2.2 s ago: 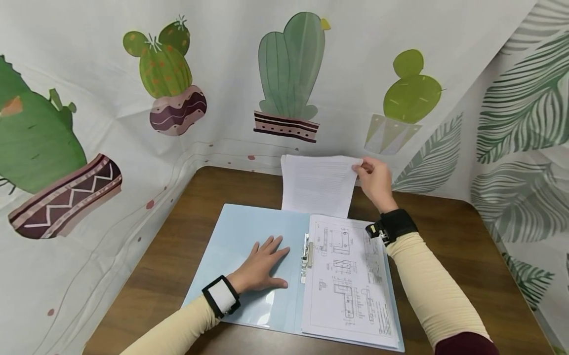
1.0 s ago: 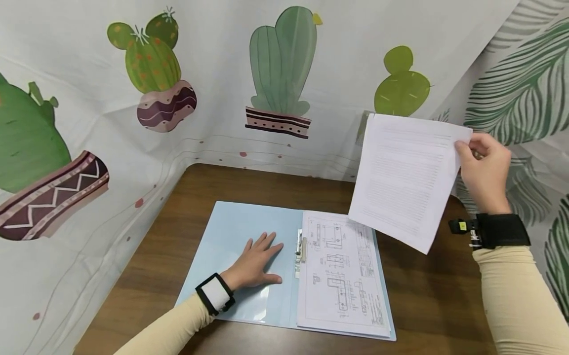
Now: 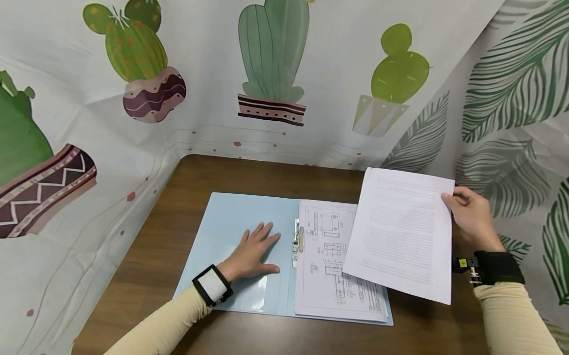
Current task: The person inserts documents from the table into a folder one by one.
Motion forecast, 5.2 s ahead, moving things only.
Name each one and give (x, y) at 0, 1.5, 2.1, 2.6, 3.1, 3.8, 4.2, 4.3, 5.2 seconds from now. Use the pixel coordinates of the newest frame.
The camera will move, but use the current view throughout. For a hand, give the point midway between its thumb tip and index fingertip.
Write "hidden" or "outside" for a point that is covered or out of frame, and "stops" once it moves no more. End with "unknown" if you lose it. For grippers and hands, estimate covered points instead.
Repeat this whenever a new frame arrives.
white printed text document: (401, 233) (357, 252) (342, 252) stops
right hand: (439, 192) (379, 206) (364, 207) (362, 208) (365, 223) (360, 260) (360, 260) stops

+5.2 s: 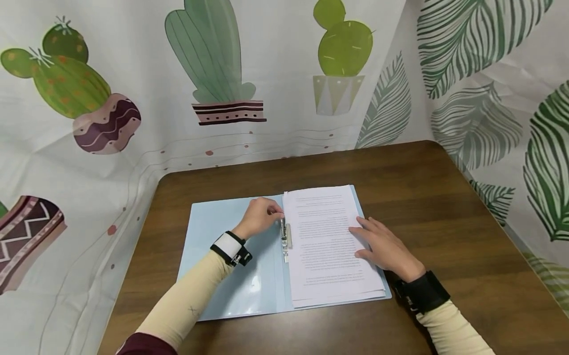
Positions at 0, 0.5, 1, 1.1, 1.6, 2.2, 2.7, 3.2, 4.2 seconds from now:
left hand: (279, 215) (279, 242) (280, 257) (281, 259) (284, 261) (283, 262) (259, 253) (181, 252) unknown

